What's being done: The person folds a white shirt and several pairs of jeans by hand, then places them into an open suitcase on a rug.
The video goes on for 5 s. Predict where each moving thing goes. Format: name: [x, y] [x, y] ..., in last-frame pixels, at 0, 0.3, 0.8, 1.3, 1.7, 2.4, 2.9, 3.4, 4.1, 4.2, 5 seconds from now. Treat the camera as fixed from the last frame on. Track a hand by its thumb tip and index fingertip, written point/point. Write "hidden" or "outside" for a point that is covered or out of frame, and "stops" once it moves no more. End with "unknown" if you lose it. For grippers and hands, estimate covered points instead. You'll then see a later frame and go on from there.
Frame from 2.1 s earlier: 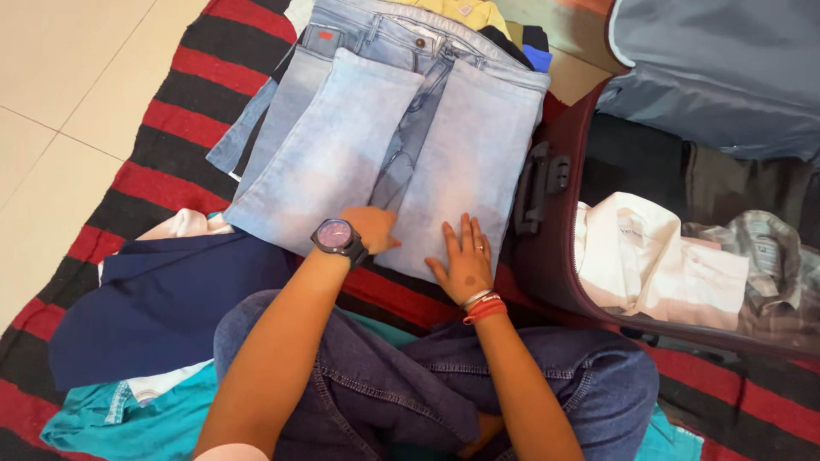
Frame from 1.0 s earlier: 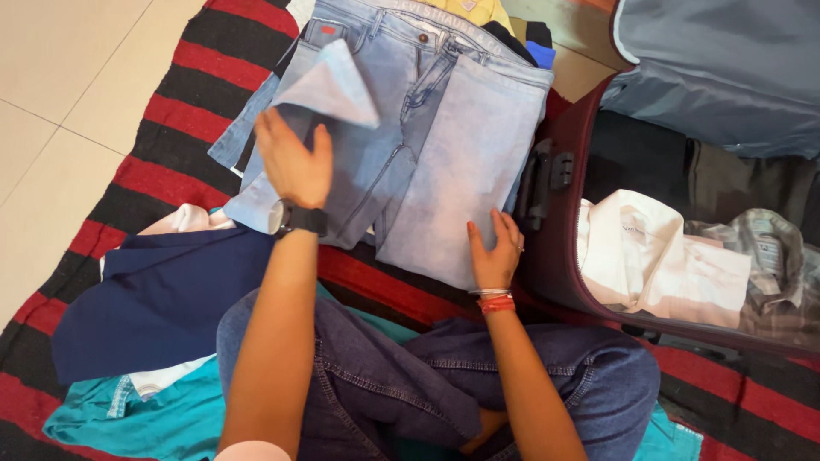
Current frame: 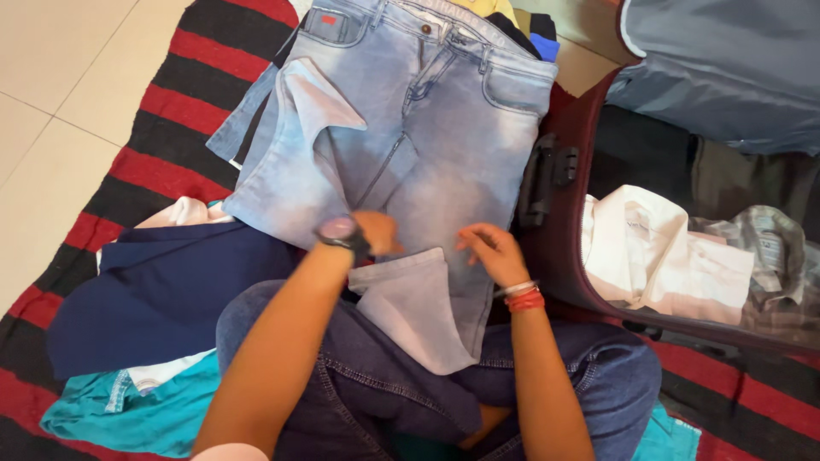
light blue faded jeans: [404, 156] [404, 155] [403, 157] [406, 155] [415, 168] [415, 165] [407, 163] [406, 167] [414, 158] [415, 155] [451, 150]
left hand: [396, 210]/[387, 202] [406, 209]/[400, 197] [341, 159]/[324, 139] [364, 155]/[355, 157] [469, 257]/[468, 250] [362, 176]/[358, 199] [214, 133]/[210, 143] [358, 253]/[354, 241] [327, 165]/[268, 132] [313, 150]/[258, 143] [313, 128]/[309, 136]
right hand: [464, 243]/[461, 248] [475, 258]/[503, 249] [500, 231]/[507, 220] [482, 238]/[501, 209] [454, 261]/[452, 238] [532, 260]/[506, 214] [459, 256]/[447, 232] [433, 279]/[436, 241] [451, 256]/[446, 247] [476, 243]/[465, 235] [572, 229]/[571, 231]

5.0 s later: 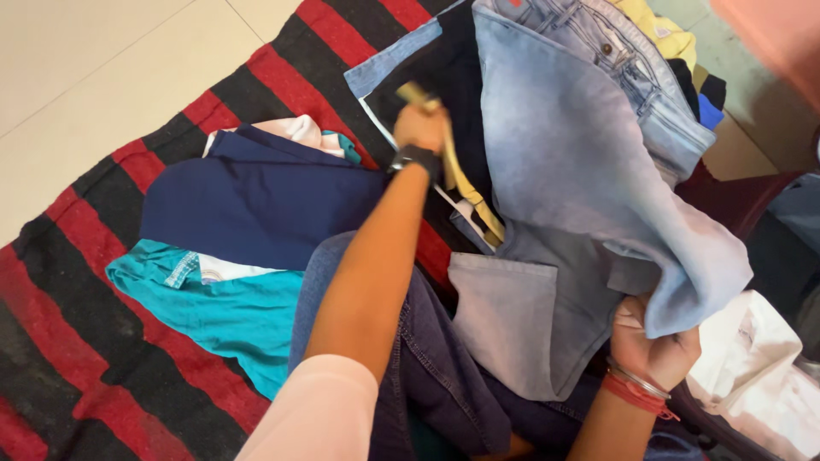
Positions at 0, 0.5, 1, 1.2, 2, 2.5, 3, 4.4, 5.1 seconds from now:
light blue faded jeans: [583, 179] [588, 186] [598, 187] [564, 180] [567, 154] [547, 156] [557, 169] [592, 155] [564, 141]
left hand: [447, 106]/[437, 112] [482, 111]/[476, 89] [512, 89]/[509, 54] [512, 91]/[512, 84] [445, 76]/[418, 112] [448, 126]/[416, 92] [415, 110]/[384, 74] [553, 203]/[551, 177] [515, 228]/[529, 212]
right hand: [683, 307]/[682, 309] [683, 304]/[681, 304] [635, 296]/[635, 281] [521, 329]/[520, 302] [645, 198]/[672, 176] [535, 257]/[539, 241] [535, 327]/[561, 323] [680, 295]/[703, 278] [588, 322]/[613, 330]

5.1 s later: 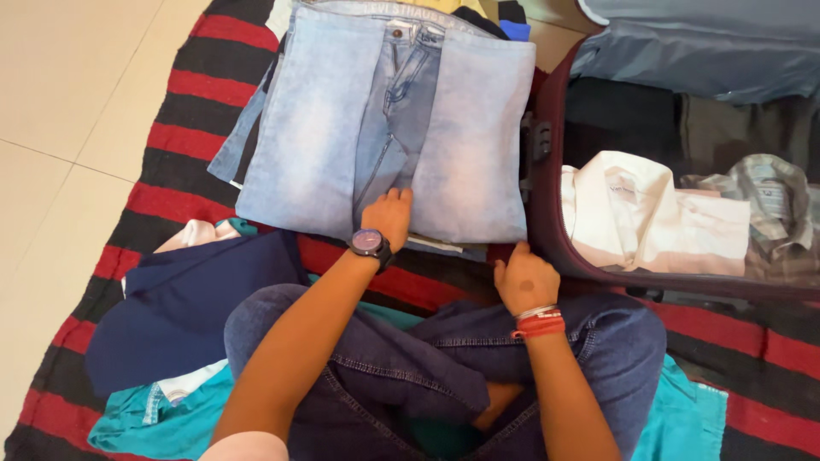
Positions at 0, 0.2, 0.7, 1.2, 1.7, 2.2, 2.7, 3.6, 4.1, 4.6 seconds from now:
light blue faded jeans: [391, 128] [386, 131] [391, 131] [380, 134] [385, 138] [382, 128] [363, 124] [320, 113] [328, 121] [333, 126]
left hand: [402, 217]/[403, 198] [401, 222]/[400, 200] [398, 194]/[387, 191] [391, 227]/[369, 214] [391, 229]/[381, 215] [465, 225]/[457, 209] [443, 222]/[439, 195] [282, 179]/[266, 175] [273, 186]/[252, 183] [285, 184]/[245, 186]
right hand: [497, 262]/[520, 257] [502, 263]/[527, 257] [495, 247]/[513, 235] [502, 248]/[507, 240] [524, 256]/[535, 253] [474, 255]/[475, 245] [461, 236]/[465, 219] [335, 68]/[355, 37] [331, 231]/[333, 189] [359, 255]/[343, 209]

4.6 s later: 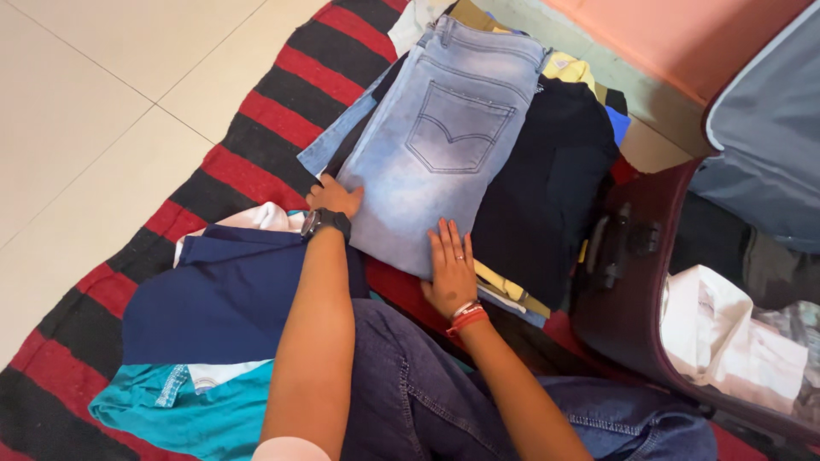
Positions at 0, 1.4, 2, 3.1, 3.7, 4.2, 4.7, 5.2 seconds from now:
light blue faded jeans: [438, 151] [456, 180] [461, 179] [473, 193] [481, 187] [476, 184] [455, 207] [453, 211]
left hand: [363, 188]/[322, 176] [425, 137]/[402, 127] [425, 144]/[431, 107] [388, 278]/[449, 233] [415, 272]/[431, 229] [414, 231]/[418, 222] [404, 222]/[386, 223] [390, 240]/[395, 237]
right hand: [426, 282]/[430, 234] [502, 309]/[498, 288] [501, 307]/[498, 281] [539, 293]/[543, 275] [542, 291]/[557, 274] [516, 278]/[549, 243] [513, 269]/[514, 273] [519, 270]/[519, 280]

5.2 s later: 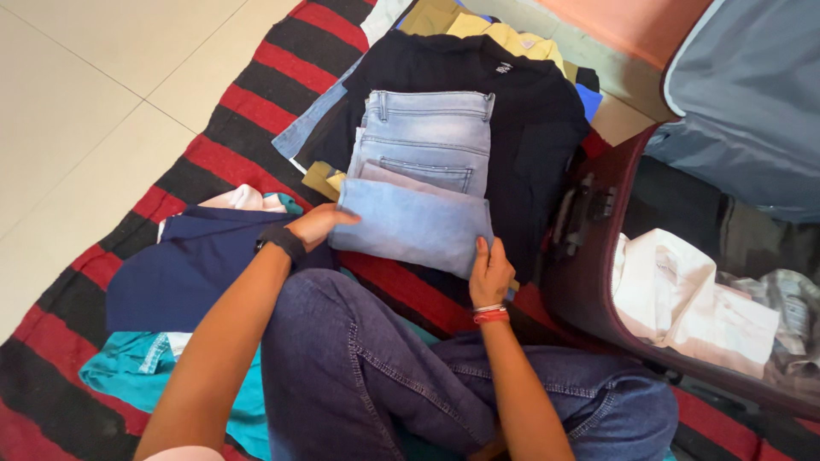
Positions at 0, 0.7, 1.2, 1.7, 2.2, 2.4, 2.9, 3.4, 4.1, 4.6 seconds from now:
light blue faded jeans: [416, 186] [411, 199] [404, 189] [400, 186] [397, 186] [403, 186] [398, 176] [406, 173] [426, 133] [422, 145]
left hand: [357, 216]/[366, 215] [357, 210]/[349, 208] [347, 193]/[338, 190] [342, 174]/[333, 173] [338, 174]/[326, 172] [341, 170]/[330, 167] [344, 165]/[335, 163] [359, 159]/[344, 135] [377, 132]/[369, 119] [382, 121]/[352, 126]
right hand: [481, 239]/[482, 250] [450, 307]/[473, 230] [439, 266]/[469, 203] [466, 286]/[504, 252] [488, 254]/[482, 249] [475, 280]/[481, 262] [422, 249]/[487, 192] [435, 235]/[465, 197] [482, 130]/[507, 129] [481, 145]/[501, 153]

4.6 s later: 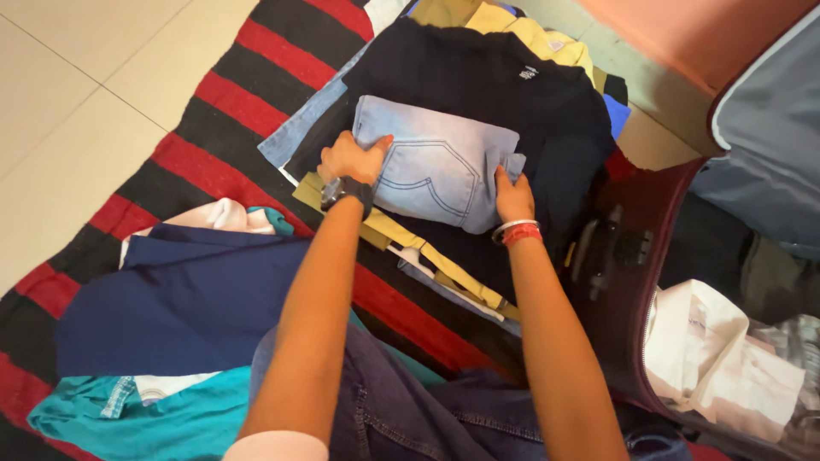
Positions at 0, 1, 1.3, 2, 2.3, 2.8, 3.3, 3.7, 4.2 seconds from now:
light blue faded jeans: [433, 164] [446, 275] [446, 267] [472, 272] [461, 270] [463, 277] [461, 276] [693, 298] [743, 268]
left hand: [391, 140]/[354, 140] [411, 216]/[373, 216] [413, 211]/[376, 210] [441, 220]/[412, 218] [428, 217]/[393, 222] [433, 218]/[388, 226] [418, 213]/[378, 227] [578, 245]/[558, 222] [711, 256]/[685, 197]
right hand: [500, 166]/[520, 173] [522, 301]/[499, 292] [522, 292]/[499, 289] [544, 302]/[530, 291] [532, 297]/[521, 287] [536, 300]/[518, 290] [532, 316]/[518, 300] [791, 382]/[786, 345] outside

